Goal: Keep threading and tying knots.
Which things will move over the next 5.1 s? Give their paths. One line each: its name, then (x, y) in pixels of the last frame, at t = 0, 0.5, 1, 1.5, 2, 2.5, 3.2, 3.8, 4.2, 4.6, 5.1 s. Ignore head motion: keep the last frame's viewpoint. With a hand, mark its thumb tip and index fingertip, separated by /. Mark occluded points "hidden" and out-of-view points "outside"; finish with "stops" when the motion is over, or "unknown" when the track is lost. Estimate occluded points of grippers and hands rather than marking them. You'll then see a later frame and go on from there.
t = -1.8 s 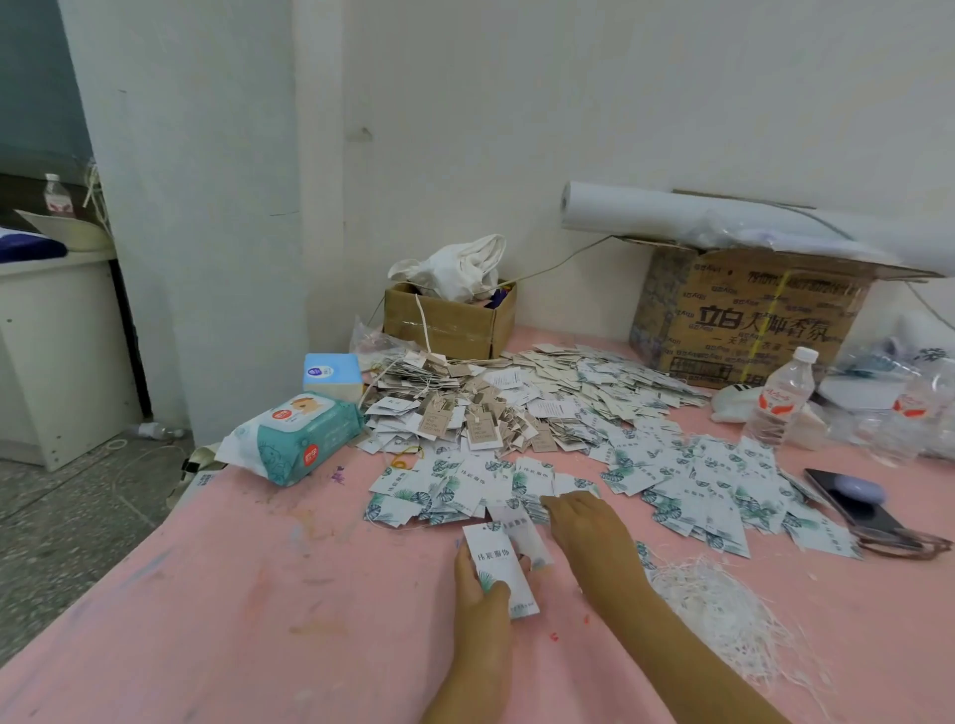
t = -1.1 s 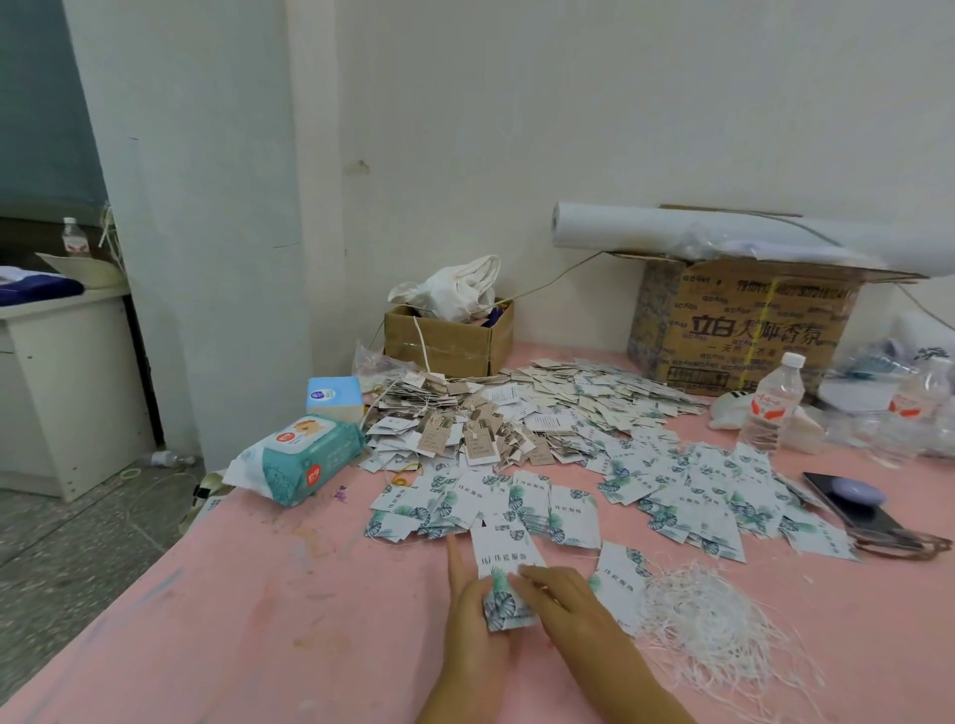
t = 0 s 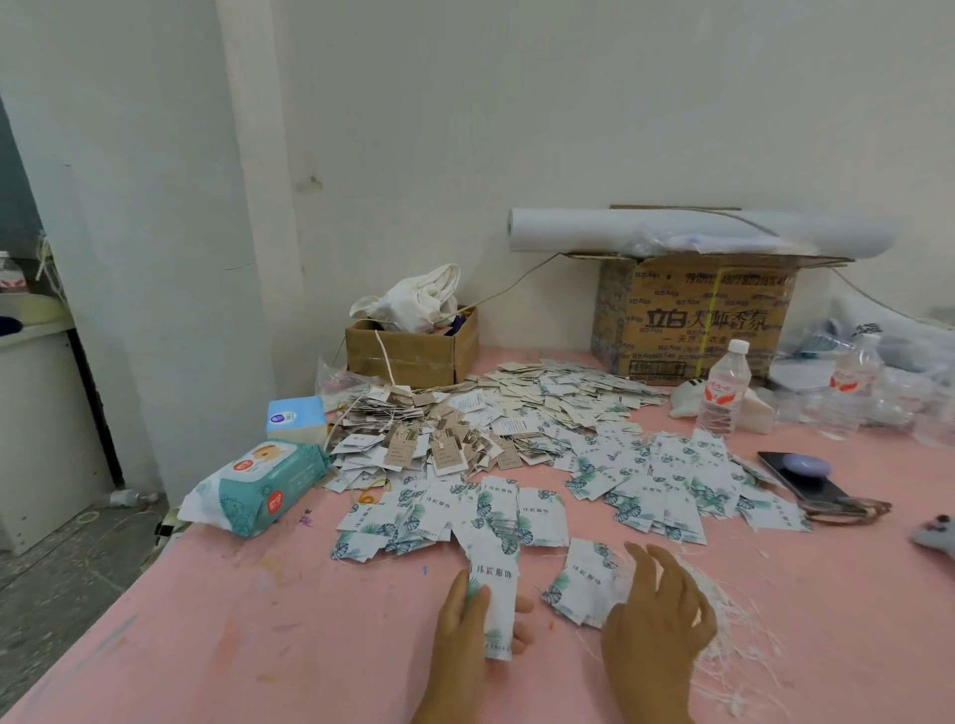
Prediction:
white and green leaf-print hang tags: (492, 608) (494, 608) (497, 609) (518, 610) (505, 622) (473, 596) (479, 598) (481, 601) (487, 604) stops
white tag string: hidden hidden (635, 594) (559, 599) (557, 596) (557, 574) (561, 587) (571, 574) (572, 581) (565, 608) (567, 625)
left hand: (487, 586)/(506, 572) (494, 594)/(501, 561) (499, 600)/(535, 592) (543, 637)/(545, 572) (532, 606)/(540, 620) (485, 581)/(506, 590) (490, 585)/(505, 596) (497, 586)/(509, 601) (503, 590)/(513, 606) stops
right hand: (629, 622)/(626, 552) (624, 586)/(620, 581) (636, 586)/(634, 589) (564, 612)/(561, 603) (584, 594)/(581, 589) (611, 580)/(606, 576) (621, 573)/(621, 576) (638, 571)/(629, 567) (641, 569)/(633, 561) (609, 576)/(603, 574) (592, 586)/(588, 587)

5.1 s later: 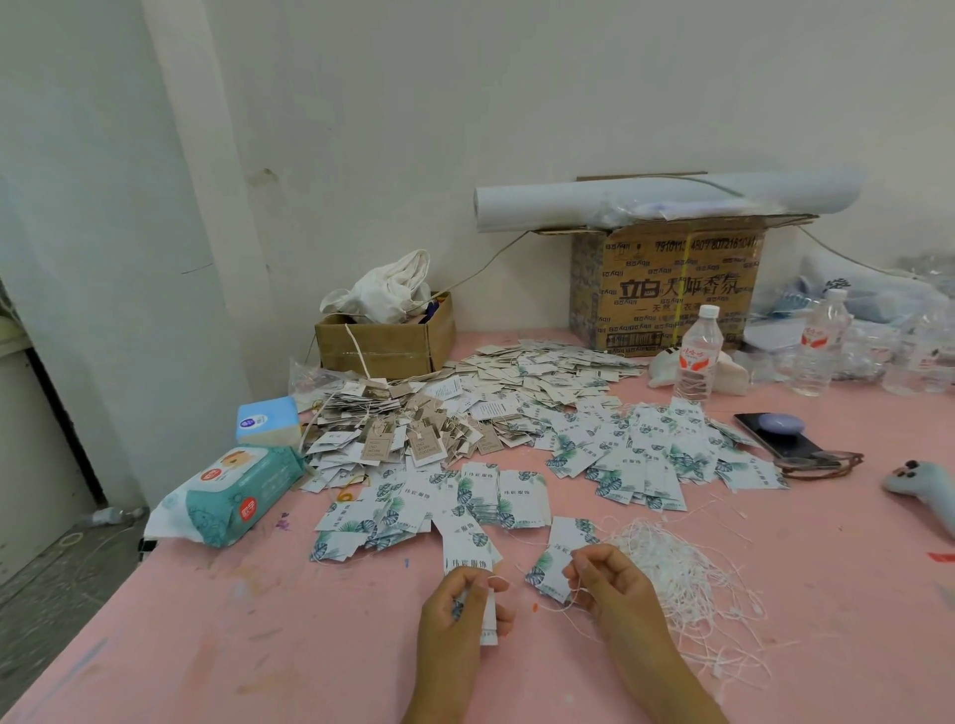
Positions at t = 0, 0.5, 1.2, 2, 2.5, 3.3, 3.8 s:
left hand: (483, 581)/(498, 592) (483, 580)/(499, 595) (484, 580)/(498, 594) (485, 580)/(499, 594) (485, 580)/(502, 594) (485, 580)/(502, 593) (482, 582)/(494, 562)
right hand: (572, 563)/(569, 564) (567, 564)/(565, 566) (568, 565)/(565, 566) (566, 567)/(562, 570) (565, 567)/(561, 570) (561, 565)/(559, 570) (556, 574)/(558, 572)

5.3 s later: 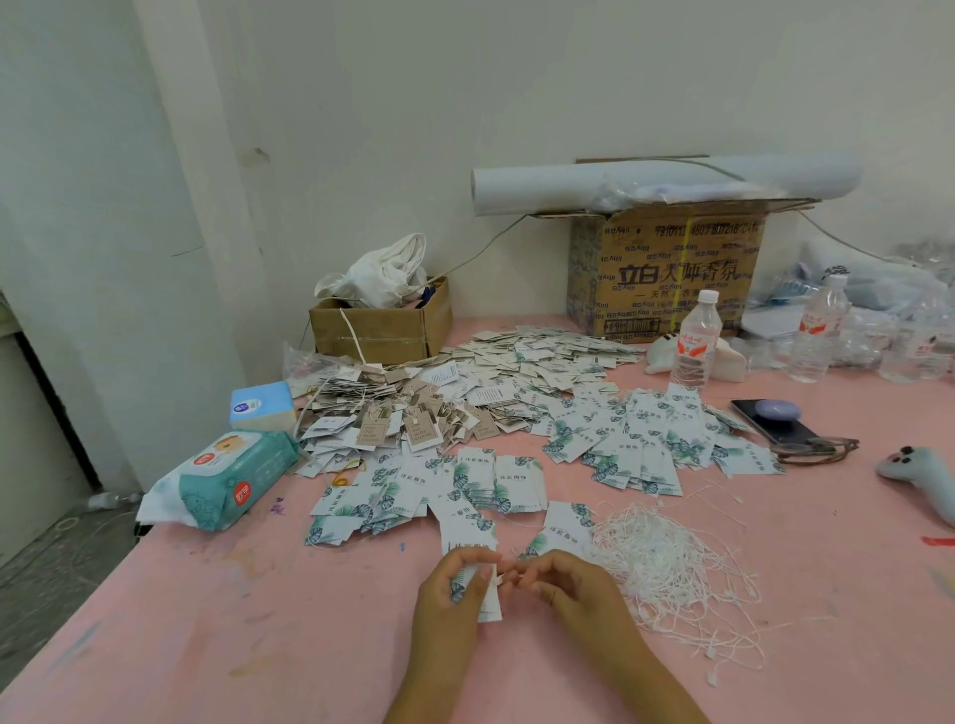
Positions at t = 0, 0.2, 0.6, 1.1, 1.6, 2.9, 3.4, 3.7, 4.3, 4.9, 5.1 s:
white tag string: (510, 573) (510, 572) (518, 566) (518, 570) (515, 572) (517, 579) (518, 576) (521, 574) (522, 574) (526, 576) (531, 576)
left hand: (490, 571)/(499, 565) (486, 573)/(499, 567) (490, 574)/(507, 568) (493, 566)/(509, 567) (490, 572)/(510, 570) (496, 575)/(508, 569) (485, 568)/(448, 512) (488, 570)/(474, 525) (486, 570)/(473, 527) (480, 570)/(477, 540) (481, 571)/(479, 542)

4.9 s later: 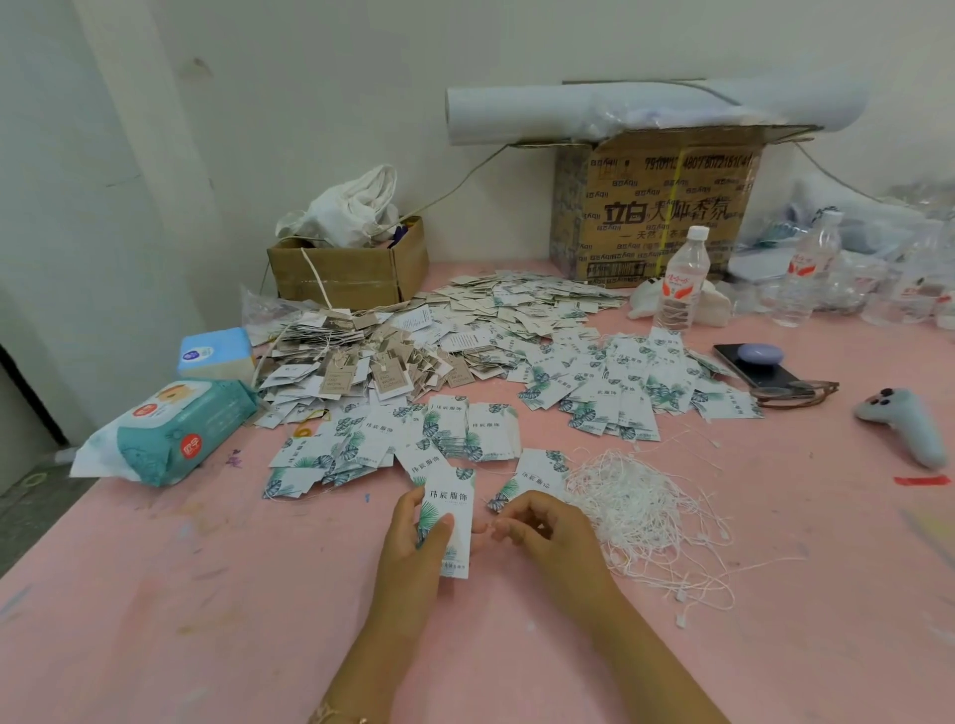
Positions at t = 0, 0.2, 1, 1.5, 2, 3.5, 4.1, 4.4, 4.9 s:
white tag string: (494, 525) (500, 525) (501, 521) (502, 513) (504, 511) (498, 510) (506, 513) (508, 522) (532, 531)
right hand: (491, 527)/(497, 535) (502, 525)/(503, 527) (504, 521)/(504, 516) (515, 511)/(502, 507) (520, 507)/(505, 506) (517, 509)/(497, 512) (494, 527)/(505, 501) (517, 527)/(507, 521) (519, 528)/(540, 513)

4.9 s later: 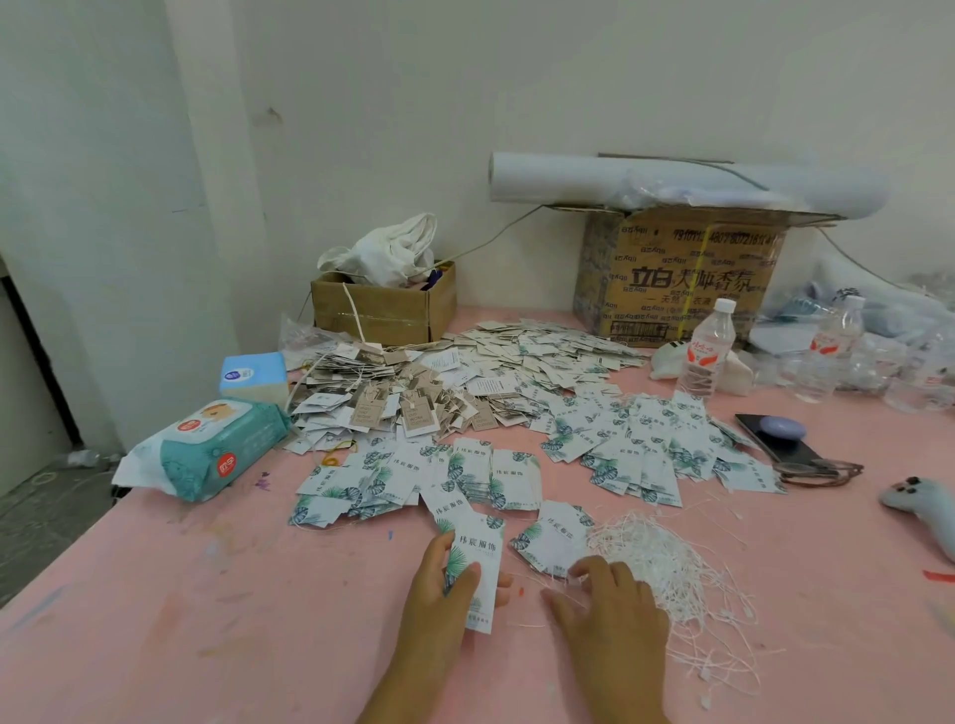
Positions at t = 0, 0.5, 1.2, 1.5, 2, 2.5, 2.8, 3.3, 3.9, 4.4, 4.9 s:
white and green leaf-print hang tags: (476, 572) (478, 571) (494, 575) (505, 581) (432, 538) (436, 546) (464, 552) (481, 571) (497, 587) (511, 580) (513, 592)
white tag string: (554, 588) (564, 581) (525, 581) (538, 582) (554, 588) (577, 594) (574, 595) (569, 583) (537, 564) (546, 564) (545, 568)
left hand: (478, 571)/(478, 536) (478, 572)/(480, 536) (497, 581)/(503, 556) (506, 590)/(508, 559) (436, 548)/(447, 524) (437, 550)/(437, 540) (464, 560)/(464, 558) (480, 572)/(477, 540) (495, 581)/(499, 546) (509, 589)/(535, 551) (516, 596)/(543, 551)
right hand: (542, 584)/(564, 570) (571, 572)/(573, 569) (523, 582)/(527, 584) (527, 583)/(524, 580) (575, 565)/(571, 570) (603, 542)/(596, 542) (628, 536)/(617, 539) (578, 558)/(576, 534) (540, 570)/(530, 540) (546, 577)/(549, 573) (542, 580)/(546, 579)

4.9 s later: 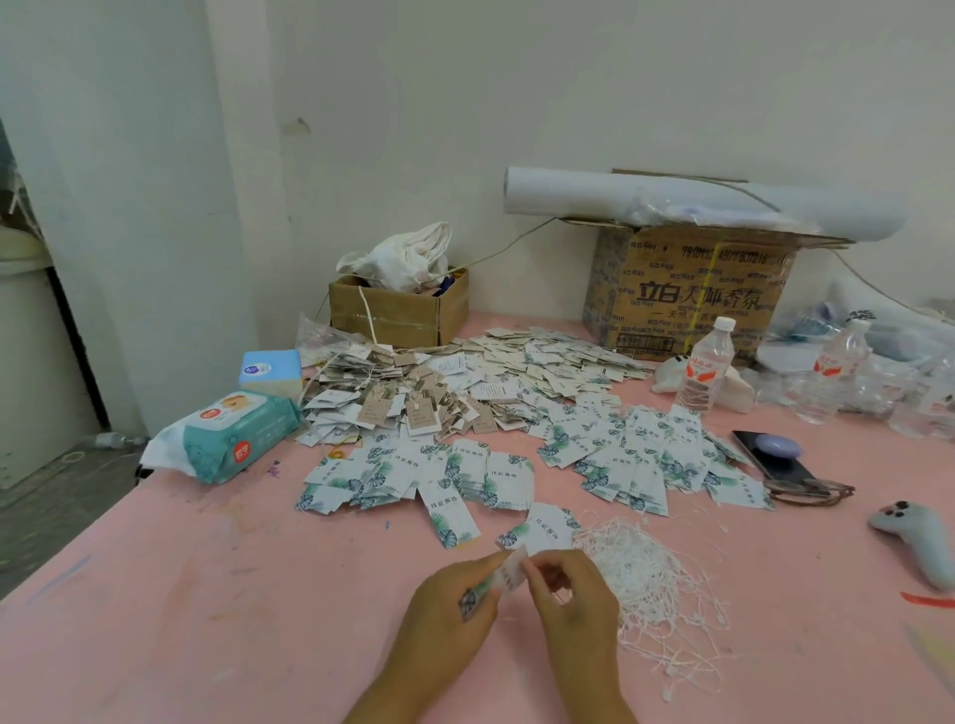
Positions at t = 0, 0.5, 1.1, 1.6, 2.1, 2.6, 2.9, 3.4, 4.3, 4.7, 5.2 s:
white and green leaf-print hang tags: (494, 582) (493, 580) (496, 585) (494, 584) (491, 590) (489, 595) (493, 599) (494, 602) (483, 616) (481, 618) (489, 624)
white tag string: (525, 563) (526, 565) (528, 569) (526, 563) (526, 563) (529, 564) (528, 565) (528, 564) (518, 571) (510, 572) (465, 545)
left hand: (497, 586)/(522, 546) (494, 583)/(504, 542) (494, 587)/(504, 548) (493, 586)/(509, 549) (492, 584)/(507, 551) (492, 584)/(505, 553) (499, 587)/(508, 553) (499, 589)/(511, 554) (505, 578)/(519, 577) (512, 580)/(520, 574) (440, 531)/(440, 534)

